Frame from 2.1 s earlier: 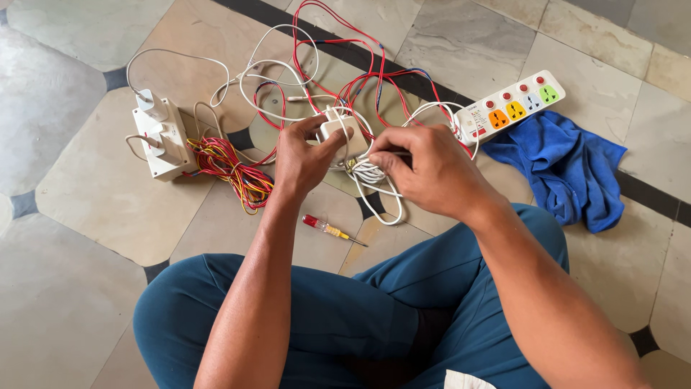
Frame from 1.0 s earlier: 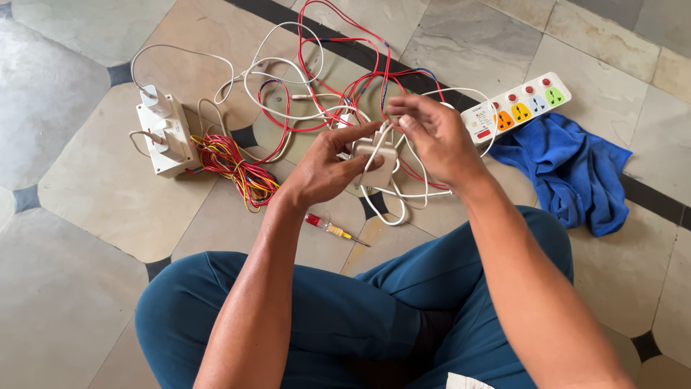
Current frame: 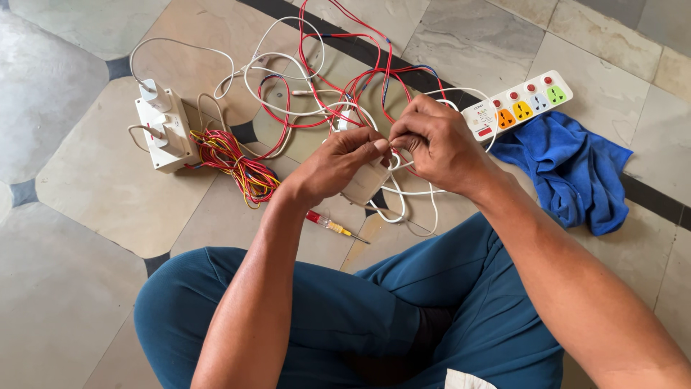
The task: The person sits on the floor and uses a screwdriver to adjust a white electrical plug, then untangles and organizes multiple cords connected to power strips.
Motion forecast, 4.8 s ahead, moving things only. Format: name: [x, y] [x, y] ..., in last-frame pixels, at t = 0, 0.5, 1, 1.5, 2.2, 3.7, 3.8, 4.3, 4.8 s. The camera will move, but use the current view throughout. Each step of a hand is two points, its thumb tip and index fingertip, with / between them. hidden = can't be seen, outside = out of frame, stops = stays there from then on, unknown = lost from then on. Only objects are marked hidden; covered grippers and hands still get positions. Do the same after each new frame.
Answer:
white power adapter with cable: [365, 184] [360, 190] [351, 157] [350, 160] [355, 166] [373, 183] [374, 183] [376, 179] [352, 163]
left hand: [384, 143]/[390, 159] [382, 149]/[383, 163] [343, 111]/[356, 120] [339, 119]/[346, 129] [347, 125]/[356, 133] [373, 129]/[384, 145] [374, 128]/[385, 143] [375, 129]/[386, 145] [339, 108]/[354, 119]
right hand: [395, 139]/[395, 137] [393, 145]/[386, 140] [377, 204]/[373, 207] [378, 193]/[381, 192] [395, 165]/[400, 165] [388, 125]/[402, 130] [387, 126]/[401, 131] [403, 136]/[409, 141] [413, 170]/[413, 170]

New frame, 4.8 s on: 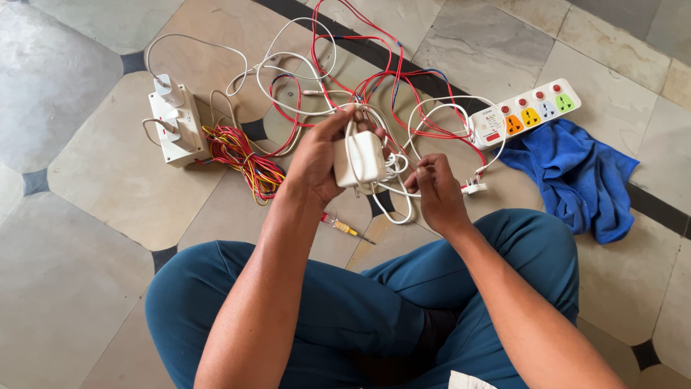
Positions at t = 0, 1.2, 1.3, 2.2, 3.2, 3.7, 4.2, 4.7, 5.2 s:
white power adapter with cable: [358, 159] [380, 172] [379, 171] [290, 100] [358, 151] [349, 145] [333, 131] [351, 154] [357, 163]
left hand: [348, 104]/[362, 115] [381, 125]/[387, 136] [381, 118]/[391, 130] [252, 59]/[274, 59] [351, 98]/[368, 111] [335, 97]/[349, 105] [303, 86]/[319, 94] [350, 103]/[359, 127] [358, 108]/[375, 121]
right hand: [418, 168]/[418, 168] [393, 102]/[400, 98] [391, 103]/[405, 99] [355, 201]/[345, 194] [376, 71]/[374, 71] [368, 83]/[367, 86] [362, 186]/[353, 173] [393, 157]/[400, 155] [367, 108]/[367, 107]

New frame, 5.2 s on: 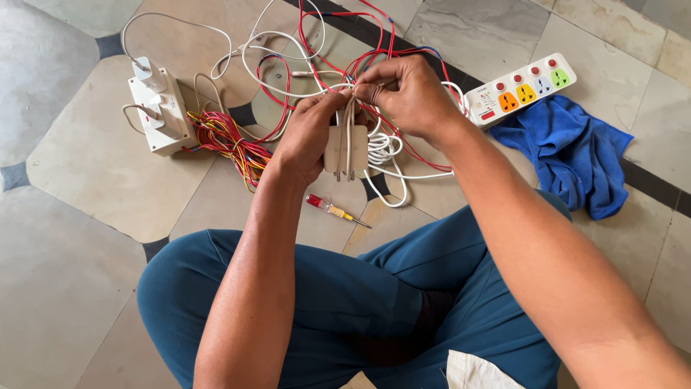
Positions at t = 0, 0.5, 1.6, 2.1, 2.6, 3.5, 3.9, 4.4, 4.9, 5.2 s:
white power adapter with cable: [345, 148] [341, 146] [353, 133] [358, 144] [362, 161] [355, 163] [357, 151] [355, 137] [353, 129] [360, 131]
left hand: [345, 91]/[363, 104] [337, 87]/[349, 105] [334, 70]/[351, 88] [344, 77]/[359, 105] [363, 97]/[375, 117] [354, 92]/[366, 123] [352, 90]/[361, 108] [341, 79]/[348, 104] [339, 72]/[343, 98] [344, 74]/[349, 102]
right hand: [355, 91]/[355, 89] [359, 96]/[338, 87] [373, 169]/[364, 164] [399, 142]/[387, 138] [382, 83]/[378, 82] [393, 108]/[384, 109] [381, 115]/[379, 103] [362, 156]/[350, 135] [349, 167]/[354, 132] [359, 155]/[361, 128]

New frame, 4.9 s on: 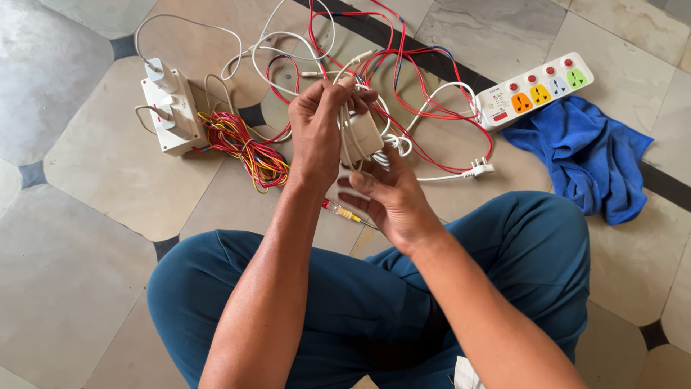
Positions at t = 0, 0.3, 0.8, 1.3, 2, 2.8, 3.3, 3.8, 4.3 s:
white power adapter with cable: [361, 137] [367, 139] [401, 157] [399, 178] [400, 173] [394, 166] [397, 163] stops
left hand: [347, 81]/[351, 106] [352, 83]/[357, 110] [394, 110]/[398, 131] [397, 135]/[400, 155] [391, 127]/[397, 149] [383, 120]/[386, 140] [378, 121]/[376, 149] [367, 119]/[369, 142] [367, 120]/[368, 144]
right hand: [356, 175]/[362, 140] [366, 163]/[370, 136] [394, 180]/[393, 138] [379, 204]/[373, 169] [379, 205]/[376, 164] [426, 159]/[384, 142] [406, 158]/[386, 149] [391, 170]/[390, 144] [383, 200]/[404, 131]

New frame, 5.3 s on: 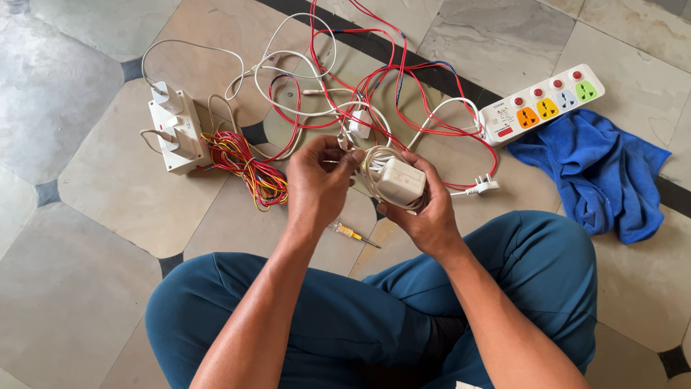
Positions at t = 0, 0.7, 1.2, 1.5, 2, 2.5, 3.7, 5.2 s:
white power adapter with cable: [399, 182] [391, 187] [386, 194] [388, 194] [387, 197] [386, 197] [389, 192] [385, 207]
left hand: [363, 149]/[353, 147] [370, 161]/[361, 153] [370, 171]/[362, 164] [374, 171]/[372, 158] [373, 179]/[373, 166] [372, 175]/[377, 165] [370, 152]/[381, 142] [371, 182]/[368, 177]
right hand: [379, 207]/[400, 155] [379, 210]/[395, 161] [375, 215]/[390, 163] [375, 216]/[388, 164] [375, 218]/[388, 168] [374, 218]/[385, 167] [375, 214]/[390, 166] [376, 224]/[385, 175]

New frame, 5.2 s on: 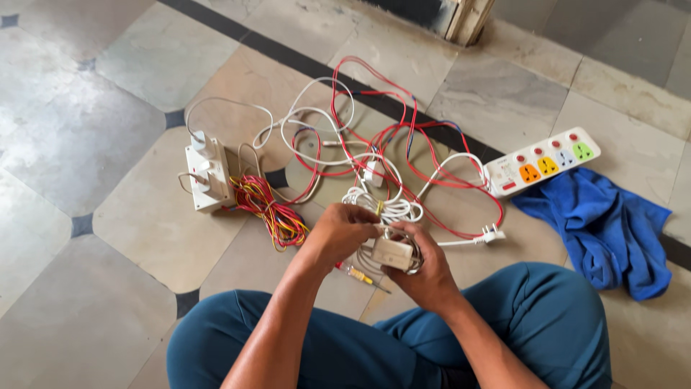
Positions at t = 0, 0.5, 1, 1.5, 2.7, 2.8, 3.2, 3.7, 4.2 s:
white power adapter with cable: [392, 254] [392, 252] [389, 246] [395, 245] [400, 238] [401, 236] [396, 233] [395, 229] [403, 229]
left hand: [379, 230]/[376, 224] [377, 229]/[370, 234] [371, 223]/[367, 220] [372, 232]/[366, 217] [356, 203]/[358, 200] [357, 203]/[358, 199] [340, 197]/[340, 190] [332, 192]/[332, 185] [350, 195]/[342, 172]
right hand: [383, 269]/[393, 224] [382, 267]/[392, 222] [380, 264]/[389, 220] [384, 264]/[392, 222] [386, 261]/[393, 220] [388, 259]/[394, 219] [386, 256]/[391, 217] [390, 250]/[390, 215] [401, 245]/[394, 216]

